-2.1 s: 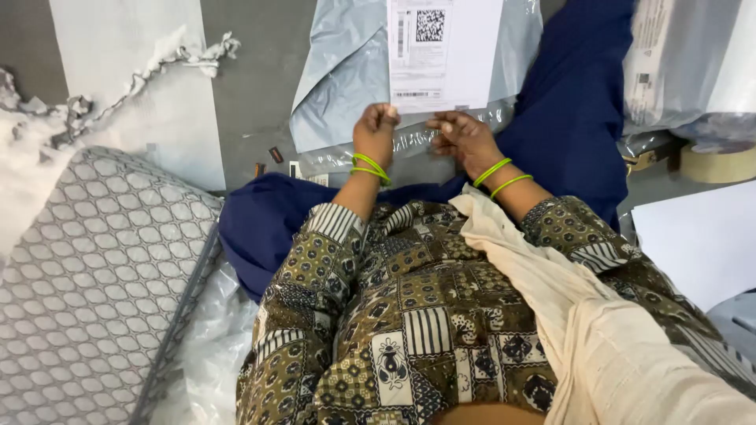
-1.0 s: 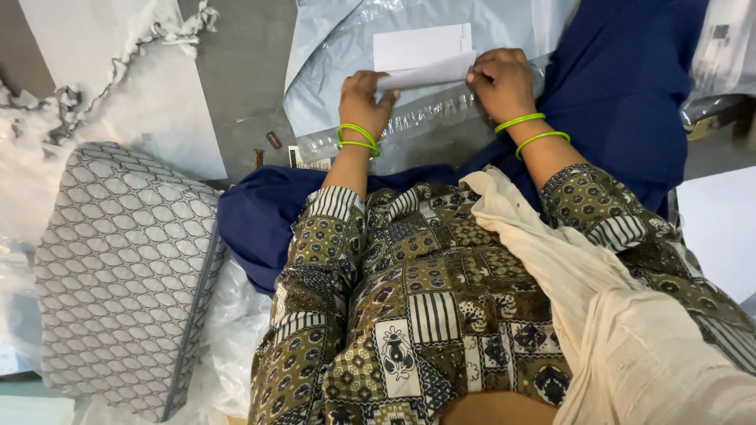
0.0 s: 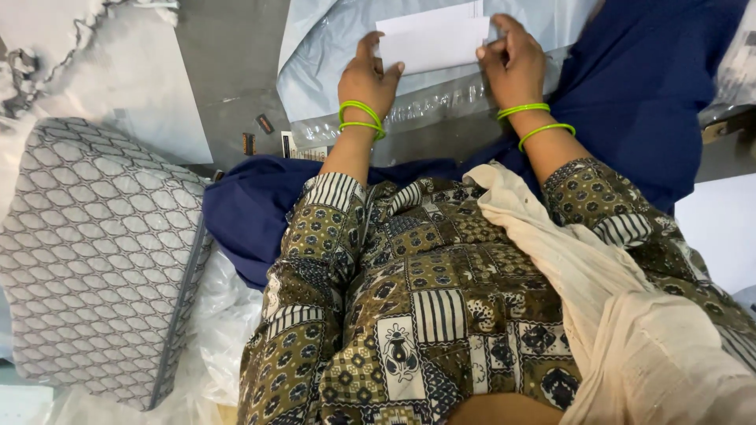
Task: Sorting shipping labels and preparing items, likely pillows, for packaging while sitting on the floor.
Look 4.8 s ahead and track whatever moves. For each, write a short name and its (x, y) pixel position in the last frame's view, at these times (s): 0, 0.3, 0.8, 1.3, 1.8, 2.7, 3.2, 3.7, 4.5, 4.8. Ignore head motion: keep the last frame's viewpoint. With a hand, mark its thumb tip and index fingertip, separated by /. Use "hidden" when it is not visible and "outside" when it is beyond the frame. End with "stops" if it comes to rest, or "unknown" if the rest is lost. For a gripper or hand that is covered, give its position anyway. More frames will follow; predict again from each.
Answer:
white shipping label sheet with QR code: (432, 40) (429, 38) (433, 33) (428, 38) (446, 50) (481, 73) (481, 73) (481, 73) hidden hidden
stack of white paper sheets: (723, 234) (723, 234) (723, 234) (723, 234) (723, 234) (712, 198) (714, 157) (718, 53) (468, 12) (458, 24)
left hand: (400, 69)/(379, 38) (399, 66)/(363, 18) (393, 67)/(399, 52) (401, 76)/(395, 62) (417, 94)/(420, 89) (386, 128)/(388, 116) (374, 130)/(371, 117) (386, 87)/(383, 72) (402, 126)/(395, 75) (394, 134)/(408, 84)
right hand: (482, 50)/(496, 18) (481, 46)/(502, 7) (426, 92)/(413, 70) (457, 114)/(471, 59) (482, 97)/(477, 76) (702, 198)/(730, 208) unknown

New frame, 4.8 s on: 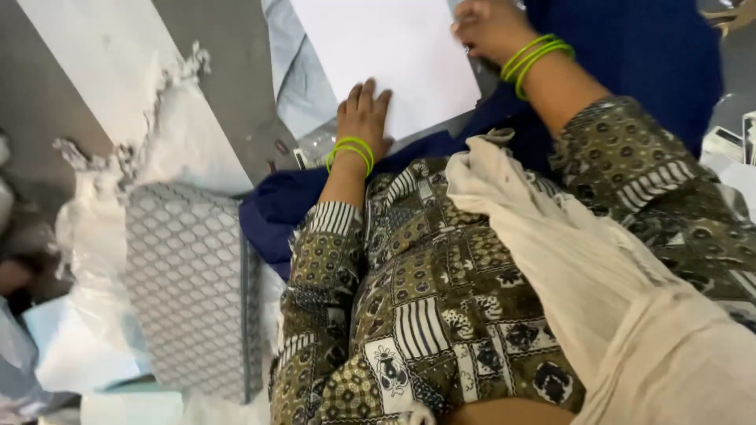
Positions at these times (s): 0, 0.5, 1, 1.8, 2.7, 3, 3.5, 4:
stack of white paper sheets: (387, 50) (377, 64) (387, 133) stops
white shipping label sheet with QR code: hidden hidden (370, 44) (383, 44) (378, 44) (381, 48) (388, 42) (426, 8)
left hand: (389, 142)/(385, 90) (393, 134)/(385, 82) (367, 98)/(367, 92) (351, 94)/(313, 68) (343, 94)/(299, 71) (341, 92)/(300, 69) (347, 89)/(329, 66) (389, 73)/(377, 36)
right hand: (451, 30)/(454, 19) (452, 35)/(452, 23) (477, 19)/outside (455, 36)/(455, 11) (448, 6)/outside (448, 1)/(466, 3) outside/(470, 4) (420, 131)/(397, 110)

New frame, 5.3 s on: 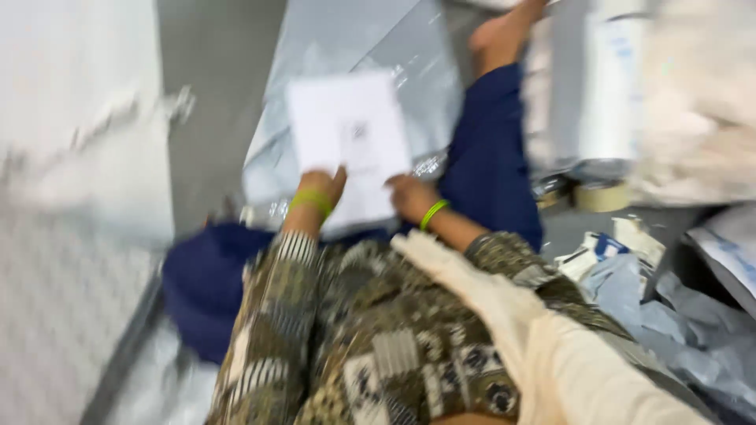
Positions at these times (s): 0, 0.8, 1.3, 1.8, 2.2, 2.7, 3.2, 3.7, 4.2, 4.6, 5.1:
white shipping label sheet with QR code: (348, 128) (346, 144) (342, 131) (355, 142) (344, 119) (352, 138) (349, 145) (371, 134) (372, 152) (368, 155) (364, 150)
left hand: (342, 176)/(332, 182) (355, 195)/(337, 164) (332, 188)/(327, 185) (338, 180)/(322, 150) (337, 173)/(333, 169) (346, 190)/(346, 177) (349, 191)/(347, 188) (356, 176)/(354, 166) (346, 170)/(329, 132) (336, 184)/(342, 174) (339, 169)/(312, 137)
right hand: (396, 196)/(389, 185) (388, 189)/(375, 179) (396, 171)/(392, 161) (396, 165)/(410, 136) (400, 154)/(400, 140) (369, 219)/(356, 196) (403, 207)/(405, 184) (388, 175)/(385, 179) (400, 159)/(394, 147) (399, 162)/(393, 156) (397, 153)/(404, 155)

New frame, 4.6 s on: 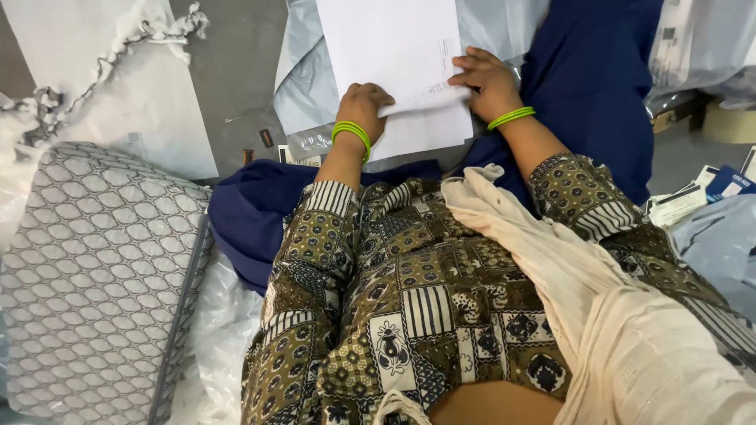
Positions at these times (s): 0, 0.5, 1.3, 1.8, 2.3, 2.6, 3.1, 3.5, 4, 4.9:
white shipping label sheet with QR code: (423, 80) (419, 75) (419, 70) (419, 78) (433, 109) (433, 106) (504, 17) stops
left hand: (384, 116)/(391, 104) (388, 98)/(359, 60) (384, 105)/(390, 82) (389, 109)/(387, 98) (399, 92)/(397, 94) (391, 84)/(390, 84) (409, 132)/(408, 97) (403, 139)/(419, 102) (402, 135)/(418, 106) (401, 124)/(402, 120)
right hand: (459, 89)/(452, 81) (457, 78)/(466, 80) (408, 146)/(394, 115) (449, 128)/(464, 85) (477, 77)/(474, 77) (477, 78)/(477, 82) (514, 61)/(510, 60) (469, 101)/(466, 99) (469, 100)/(467, 92) (451, 105)/(445, 90)

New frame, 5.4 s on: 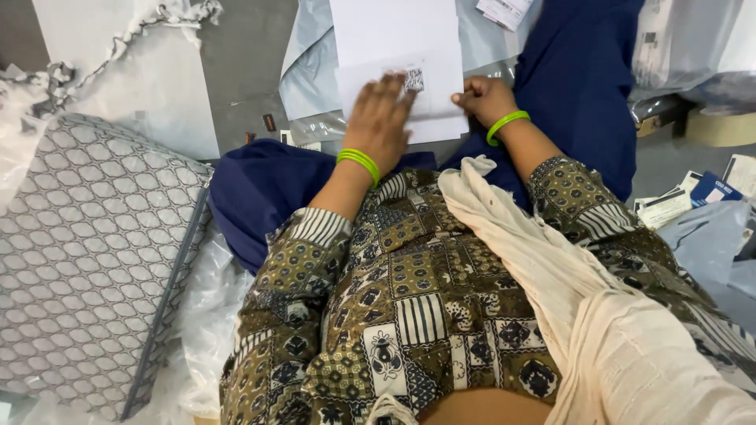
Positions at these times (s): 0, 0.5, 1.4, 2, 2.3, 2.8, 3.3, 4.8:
white shipping label sheet with QR code: (404, 83) (398, 61) (399, 60) (407, 62) (409, 68) (431, 78) (430, 82) (411, 87)
left hand: (408, 132)/(410, 87) (427, 156)/(422, 103) (425, 149)/(418, 97) (381, 139)/(371, 109) (368, 120)/(366, 122) (391, 126)/(391, 123) (396, 137)/(392, 134) (407, 158)/(395, 124)
right hand: (451, 100)/(461, 101) (450, 68)/(467, 57) (449, 63)/(467, 58) (425, 107)/(418, 90) (421, 167)/(413, 125) (454, 151)/(459, 114) (478, 136)/(481, 112) (439, 125)/(425, 120)

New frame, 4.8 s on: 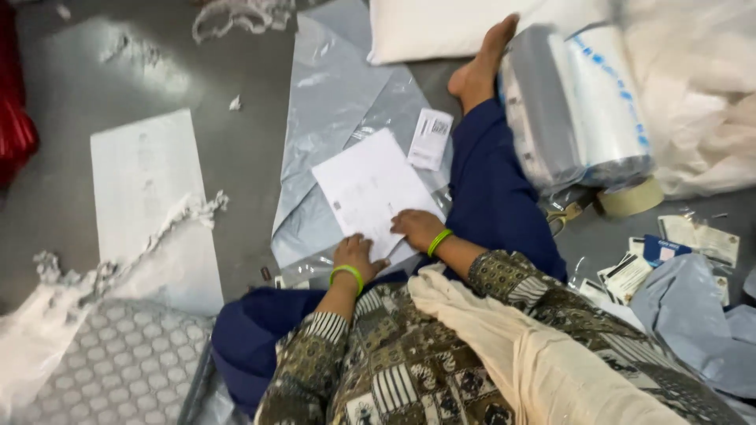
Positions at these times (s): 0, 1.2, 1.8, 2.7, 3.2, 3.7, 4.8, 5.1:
white shipping label sheet with QR code: (376, 207) (367, 202) (384, 193) (372, 207) stops
left hand: (384, 261)/(368, 236) (359, 238)/(346, 231) (365, 235)/(361, 232) (363, 245)/(364, 241) (363, 247)/(364, 242) (358, 246)/(359, 244) (365, 250)/(366, 250) (368, 245)/(369, 243)
right hand: (405, 231)/(393, 229) (398, 207)/(405, 187) (412, 212)/(423, 191) (386, 260)/(368, 249) (386, 263)/(368, 249) (382, 269)/(363, 256) (405, 247)/(394, 240) (429, 224)/(426, 222)

